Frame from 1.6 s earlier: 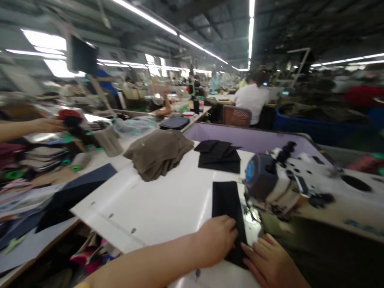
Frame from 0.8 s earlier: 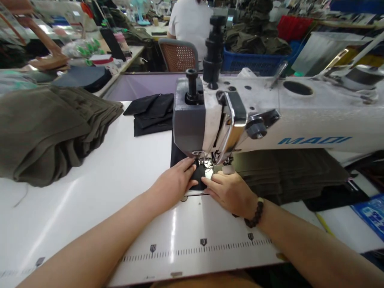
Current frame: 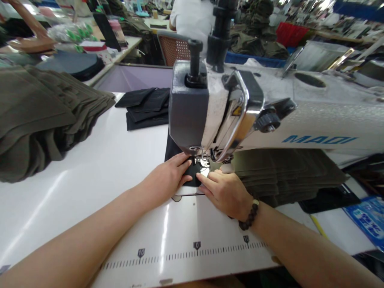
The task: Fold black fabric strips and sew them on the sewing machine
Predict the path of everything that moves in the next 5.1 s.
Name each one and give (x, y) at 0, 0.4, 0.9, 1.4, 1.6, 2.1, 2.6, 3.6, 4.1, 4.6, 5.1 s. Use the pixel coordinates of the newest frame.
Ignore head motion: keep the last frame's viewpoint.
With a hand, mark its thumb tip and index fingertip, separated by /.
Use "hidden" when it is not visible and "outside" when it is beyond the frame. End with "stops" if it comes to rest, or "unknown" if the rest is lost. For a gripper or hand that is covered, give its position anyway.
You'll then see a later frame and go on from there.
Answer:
folded black fabric strip: (182, 159) (183, 155) (177, 151) (173, 145) (172, 145) (171, 141) (154, 187) (158, 161) (159, 151) (147, 152) (171, 184)
left hand: (192, 175)/(191, 165) (192, 173)/(188, 168) (192, 181)/(194, 182) (193, 169)/(193, 171) (193, 167)/(194, 170) (190, 169)/(190, 170) (197, 196)/(192, 195) (189, 177)/(194, 171) (189, 166)/(192, 167) (150, 154)/(165, 140) (153, 192)/(167, 178)
right hand: (199, 187)/(197, 177) (199, 186)/(197, 174) (200, 186)/(197, 177) (199, 181)/(198, 173) (200, 180)/(198, 173) (200, 181)/(198, 172) (207, 181)/(197, 175) stops

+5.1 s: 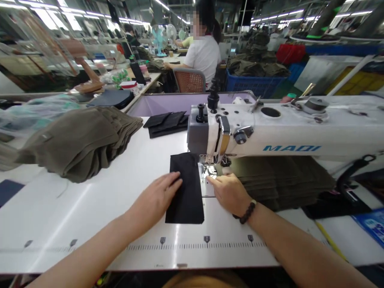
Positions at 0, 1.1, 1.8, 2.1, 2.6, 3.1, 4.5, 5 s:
folded black fabric strip: (185, 186) (193, 167) (193, 165) (190, 160) (186, 154) (186, 152) (176, 177) (176, 164)
left hand: (172, 192)/(182, 182) (199, 176)/(201, 176) (202, 183)/(202, 184) (201, 181)/(203, 182) (202, 176)/(201, 178) (201, 173)/(200, 176) (200, 196)/(205, 192) (200, 177)/(202, 177)
right hand: (215, 186)/(207, 181) (213, 187)/(206, 184) (213, 188)/(207, 187) (215, 186)/(205, 180) (216, 185)/(206, 178) (216, 184)/(206, 178) (213, 189)/(209, 192) (215, 185)/(206, 178)

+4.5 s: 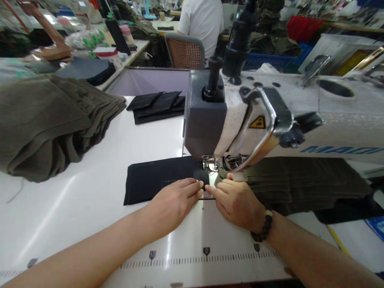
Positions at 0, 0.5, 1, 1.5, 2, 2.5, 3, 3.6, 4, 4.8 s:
folded black fabric strip: (167, 178) (168, 160) (166, 155) (157, 127) stops
black and olive fabric piece: hidden hidden hidden hidden (282, 191) (275, 191) (296, 244) (166, 229) (169, 221) (168, 220)
left hand: (199, 200)/(204, 194) (199, 175)/(201, 175) (198, 171)/(201, 173) (169, 154)/(181, 148) (166, 233)/(182, 220) (172, 253)/(187, 236) (226, 252)/(247, 230) (126, 241)/(134, 233) (130, 235)/(134, 209) (129, 231)/(136, 210)
right hand: (215, 192)/(209, 194) (216, 185)/(205, 176) (219, 186)/(207, 181) (242, 179)/(241, 181) (254, 176)/(253, 181) (245, 165)/(242, 170) outside/(275, 281) (217, 247)/(206, 244) (212, 220)/(210, 195) (210, 217)/(203, 211)

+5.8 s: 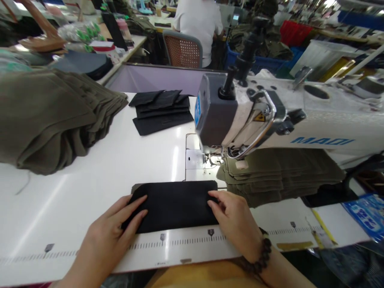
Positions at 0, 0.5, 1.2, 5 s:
black and olive fabric piece: (175, 205) (177, 207) (177, 208) (198, 173)
left hand: (143, 213)/(146, 198) (138, 208)/(144, 197) (136, 207)/(144, 196) (209, 196)/(201, 177)
right hand: (214, 201)/(208, 195) (212, 201)/(209, 195) (212, 200)/(209, 197) (205, 197)/(199, 187)

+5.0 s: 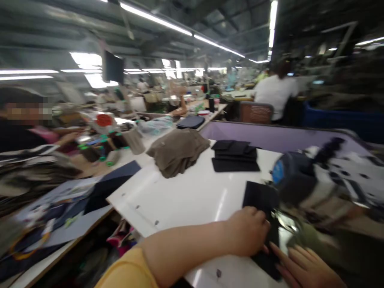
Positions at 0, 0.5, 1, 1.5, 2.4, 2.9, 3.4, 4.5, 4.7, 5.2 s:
black and olive fabric piece: (263, 225) (264, 223) (262, 210) (263, 207) (262, 205) (260, 201) (253, 190) (238, 216) (238, 213) (239, 195)
left hand: (275, 260)/(266, 232) (270, 242)/(268, 218) (275, 232)/(265, 216) (277, 231)/(270, 211) (271, 233)/(267, 226) (271, 230)/(269, 232) (267, 218)/(268, 218) (266, 259)/(280, 262) (264, 250)/(275, 249) (266, 227)/(275, 224)
right hand: (270, 257)/(263, 242) (278, 257)/(276, 241) (280, 247)/(277, 237) (280, 246)/(276, 235) (280, 247)/(277, 240) (280, 243)/(276, 234) (279, 242)/(275, 228) (284, 256)/(282, 257) (280, 253)/(280, 250) (279, 244)/(277, 228)

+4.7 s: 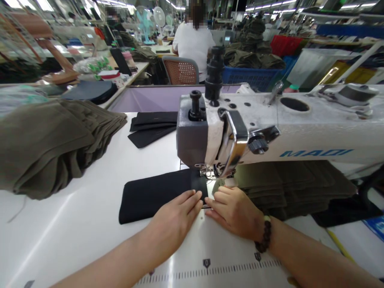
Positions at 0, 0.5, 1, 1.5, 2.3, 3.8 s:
black and olive fabric piece: (164, 194) (164, 172) (163, 168) (145, 157) (189, 176) (185, 164)
left hand: (194, 215)/(204, 205) (194, 191)/(202, 183) (194, 184)/(199, 179) (137, 167)/(155, 140) (200, 192)/(200, 182) (200, 191)/(199, 193)
right hand: (205, 210)/(206, 205) (206, 198)/(204, 185) (207, 198)/(203, 186) (207, 197)/(203, 187) (206, 205)/(204, 196) (206, 198)/(203, 188)

